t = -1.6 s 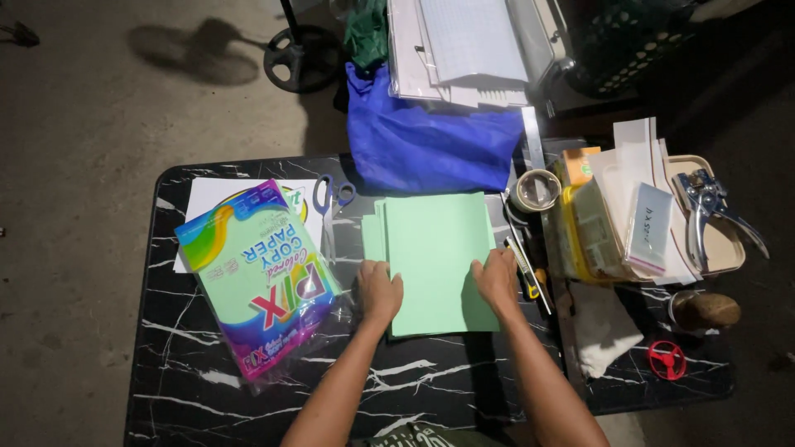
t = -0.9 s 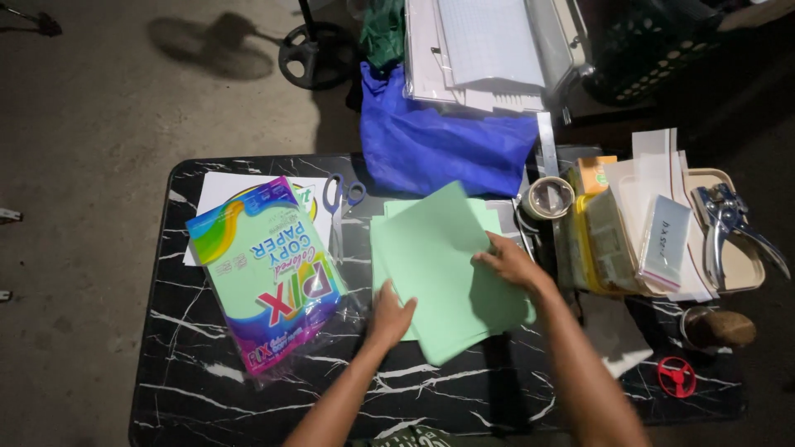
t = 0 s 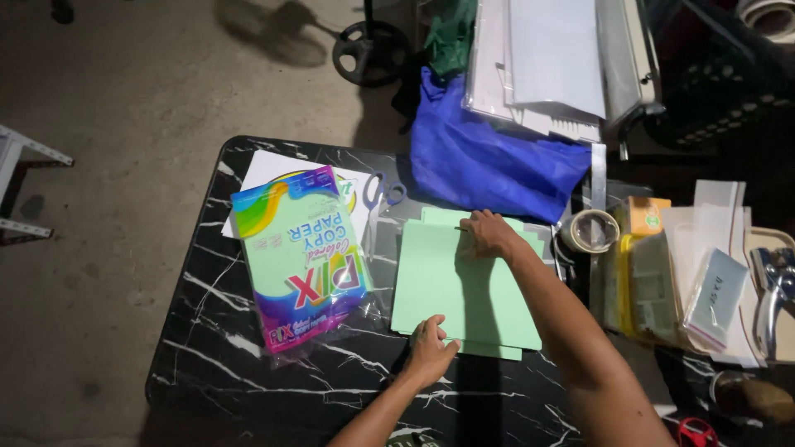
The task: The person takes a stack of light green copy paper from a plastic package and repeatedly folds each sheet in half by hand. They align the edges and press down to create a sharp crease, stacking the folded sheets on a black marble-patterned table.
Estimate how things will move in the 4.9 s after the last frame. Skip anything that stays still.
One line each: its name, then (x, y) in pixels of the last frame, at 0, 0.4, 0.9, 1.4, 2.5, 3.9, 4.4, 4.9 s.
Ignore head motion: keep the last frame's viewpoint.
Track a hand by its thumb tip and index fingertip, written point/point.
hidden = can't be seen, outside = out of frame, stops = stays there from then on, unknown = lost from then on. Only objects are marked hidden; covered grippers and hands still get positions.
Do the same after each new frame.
stack of light green paper: (465, 283) (470, 289) (499, 263) (496, 283) (503, 286) (505, 293) (509, 299) (526, 278)
left hand: (457, 343)/(441, 317) (458, 342)/(442, 316) (431, 273)/(408, 266) (440, 290)/(442, 267) (437, 285)/(438, 260) (463, 288)/(452, 271) stops
right hand: (464, 257)/(462, 230) (472, 257)/(475, 246) (557, 288)/(548, 277) (541, 291)/(552, 272) (578, 302)/(592, 273) unknown

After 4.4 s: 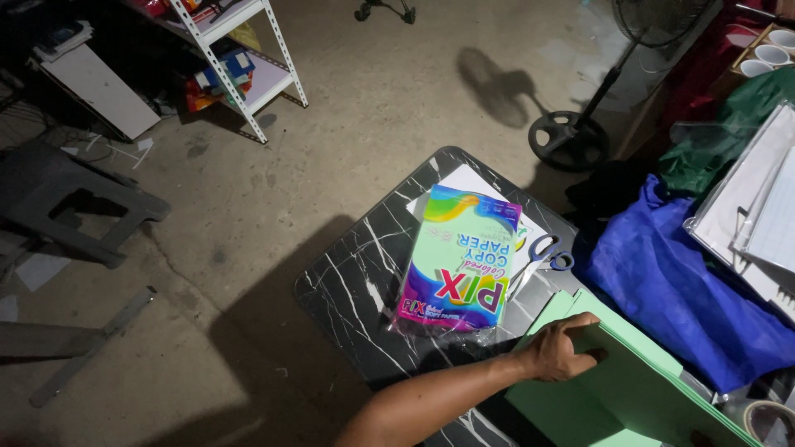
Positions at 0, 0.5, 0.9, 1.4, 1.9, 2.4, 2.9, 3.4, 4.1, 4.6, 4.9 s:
stack of light green paper: (646, 390) (650, 394) (672, 408) (623, 388) (584, 384) (585, 384) (594, 376) (607, 379) (645, 397) (653, 396) (653, 393)
left hand: (600, 357)/(597, 336) (604, 360)/(597, 338) (602, 361)/(611, 336) (561, 363)/(560, 350) (541, 350)/(540, 336) (545, 366)/(543, 336) (545, 363)/(540, 333) (565, 339)/(567, 339) (596, 366)/(608, 342) (595, 360)/(612, 344) (590, 350)/(607, 335)

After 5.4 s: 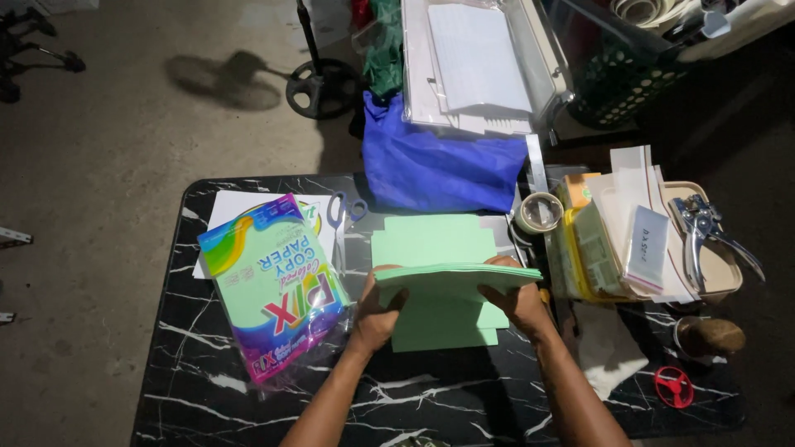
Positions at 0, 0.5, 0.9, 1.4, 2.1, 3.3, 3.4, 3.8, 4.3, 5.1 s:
stack of light green paper: (452, 281) (441, 282) (451, 286) (447, 286) (451, 286) (449, 288) (449, 290) (456, 311) (458, 298) (458, 280)
left hand: (406, 292)/(401, 276) (400, 296)/(396, 267) (399, 298)/(401, 278) (394, 301)/(396, 278) (396, 303)/(400, 276) (405, 291)/(395, 267) (403, 285)/(395, 266) (400, 274)/(398, 293) (400, 258)/(397, 272) (404, 290)/(402, 275)
right hand: (481, 289)/(488, 274) (511, 291)/(506, 264) (425, 323)/(430, 264) (495, 308)/(522, 252) (498, 293)/(501, 276) (528, 270)/(510, 268) (526, 270)/(509, 269) (516, 270)/(505, 281) (496, 302)/(494, 295) (499, 282)/(495, 276)

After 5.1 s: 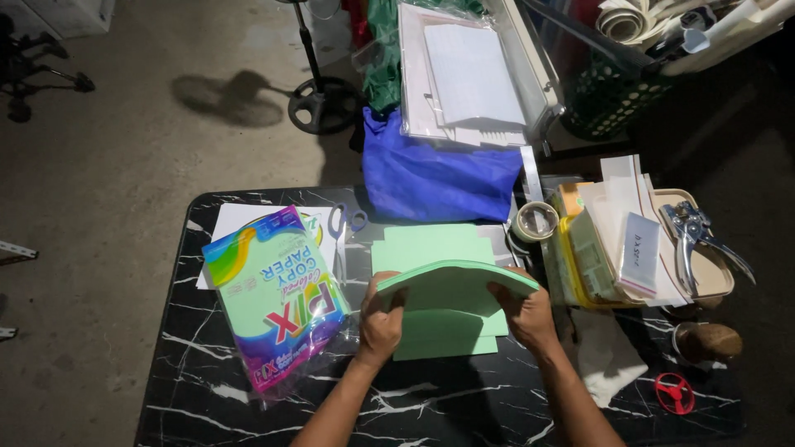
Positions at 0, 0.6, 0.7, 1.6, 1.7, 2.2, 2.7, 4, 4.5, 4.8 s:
stack of light green paper: (453, 286) (447, 304) (447, 301) (439, 314) (437, 304) (428, 295) (431, 299) (462, 272) (448, 274) (450, 279)
left hand: (401, 295)/(399, 281) (406, 301)/(397, 287) (403, 302)/(396, 286) (416, 344)/(420, 340) (417, 336)/(423, 333) (418, 335)/(423, 340) (421, 339)/(426, 340) (402, 283)/(398, 273) (402, 292)/(393, 266) (395, 297)/(397, 275)
right hand: (493, 287)/(490, 281) (471, 305)/(470, 292) (472, 304)/(472, 292) (444, 281)/(444, 266) (438, 273)/(434, 254) (422, 273)/(417, 244) (424, 277)/(418, 243) (494, 287)/(492, 281) (487, 288)/(491, 273) (498, 284)/(503, 274)

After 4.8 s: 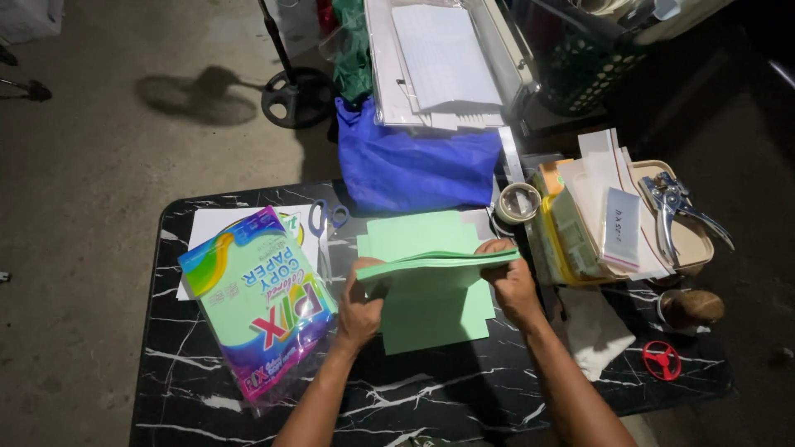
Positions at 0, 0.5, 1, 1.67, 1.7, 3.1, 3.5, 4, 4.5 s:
stack of light green paper: (434, 271) (424, 271) (433, 273) (418, 272) (418, 276) (425, 277) (426, 278) (438, 271) (435, 260)
left hand: (380, 293)/(380, 270) (381, 292)/(374, 265) (381, 300)/(379, 269) (384, 286)/(374, 284) (383, 286)/(370, 279) (394, 295)/(376, 276) (376, 276)/(356, 258) (379, 300)/(387, 285) (386, 287)/(386, 271)
right hand: (483, 271)/(487, 260) (487, 272)/(485, 242) (474, 279)/(479, 260) (460, 284)/(463, 270) (458, 285)/(462, 272) (452, 259)/(454, 260) (457, 282)/(448, 264) (485, 274)/(479, 270) (470, 260)/(470, 250)

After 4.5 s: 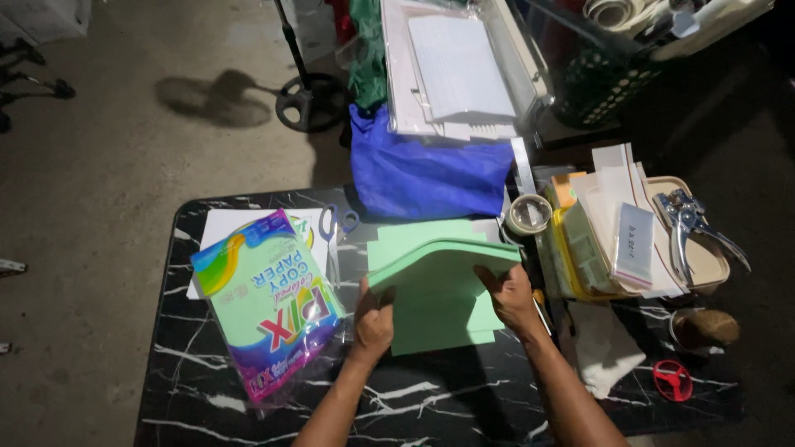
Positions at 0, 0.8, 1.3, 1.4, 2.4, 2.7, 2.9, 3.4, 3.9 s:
stack of light green paper: (440, 269) (437, 282) (436, 281) (437, 284) (424, 292) (421, 292) (420, 293) stops
left hand: (390, 296)/(390, 280) (396, 301)/(385, 276) (397, 301)/(385, 279) (394, 299)/(384, 279) (410, 329)/(416, 333) (412, 333)/(421, 335) stops
right hand: (475, 271)/(476, 261) (489, 283)/(496, 241) (478, 291)/(481, 269) (472, 295)/(472, 276) (421, 260)/(414, 244) (416, 268)/(408, 240) (413, 272)/(406, 241) (412, 276)/(408, 242) (414, 279)/(409, 245)

